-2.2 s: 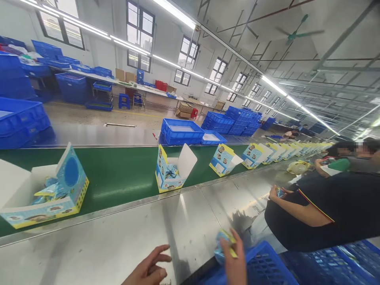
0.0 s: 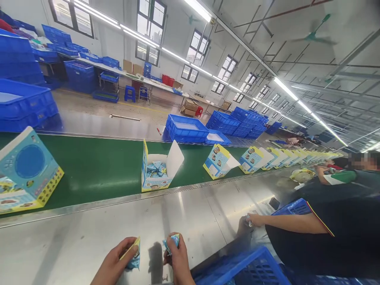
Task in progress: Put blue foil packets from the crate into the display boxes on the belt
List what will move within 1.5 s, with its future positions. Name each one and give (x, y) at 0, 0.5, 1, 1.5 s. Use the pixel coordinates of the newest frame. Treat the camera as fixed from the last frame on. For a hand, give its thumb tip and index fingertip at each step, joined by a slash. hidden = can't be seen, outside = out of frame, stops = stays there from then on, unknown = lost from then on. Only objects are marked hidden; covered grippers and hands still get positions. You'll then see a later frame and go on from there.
blue foil packet: (133, 254) (136, 250) (143, 250) (148, 250)
blue foil packet: (172, 243) (168, 265) (163, 273) (170, 270)
left hand: (141, 240)/(142, 241) (143, 247)/(142, 242) (147, 243)/(147, 249) (152, 245)/(154, 243)
right hand: (163, 241)/(165, 243) (164, 248)/(165, 257) (157, 250)/(158, 266) (164, 240)/(166, 262)

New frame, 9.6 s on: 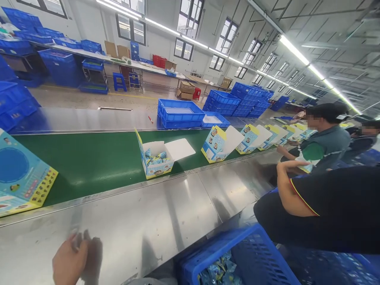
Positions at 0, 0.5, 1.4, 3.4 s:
blue foil packet: hidden hidden (72, 270) (87, 235)
blue foil packet: hidden hidden outside (143, 256)
left hand: (90, 234)/(79, 233) (119, 276)/(142, 250) (78, 254)/(89, 259) (93, 228)/(90, 223)

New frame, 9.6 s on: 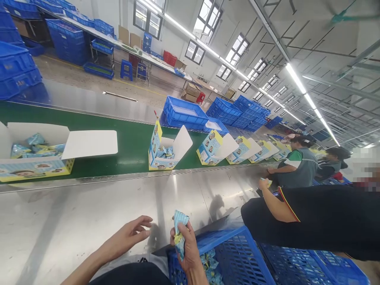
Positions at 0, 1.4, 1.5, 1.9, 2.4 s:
blue foil packet: (180, 221) (177, 210) (179, 208) (177, 194) (191, 194)
blue foil packet: (179, 243) (183, 221) (184, 220) (200, 209) (209, 206)
right hand: (174, 225)/(172, 219) (178, 223)/(172, 204) (178, 217)/(174, 201) (195, 201)/(196, 204) (205, 196)/(204, 204)

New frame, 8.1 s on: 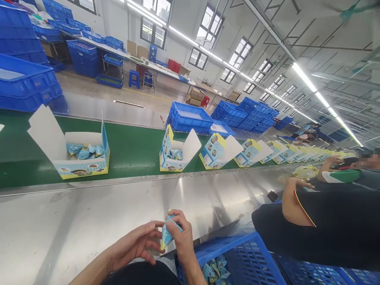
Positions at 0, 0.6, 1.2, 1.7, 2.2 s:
blue foil packet: (167, 236) (163, 217) (168, 202) (199, 200) hidden
blue foil packet: (175, 225) (191, 218) (196, 218) (202, 213) hidden
left hand: (156, 223)/(167, 226) (168, 204)/(170, 208) (172, 192)/(171, 193) (203, 195)/(200, 191) (203, 172)/(199, 175)
right hand: (166, 221)/(167, 228) (192, 206)/(189, 209) (200, 205)/(194, 207) (202, 197)/(191, 200) unknown

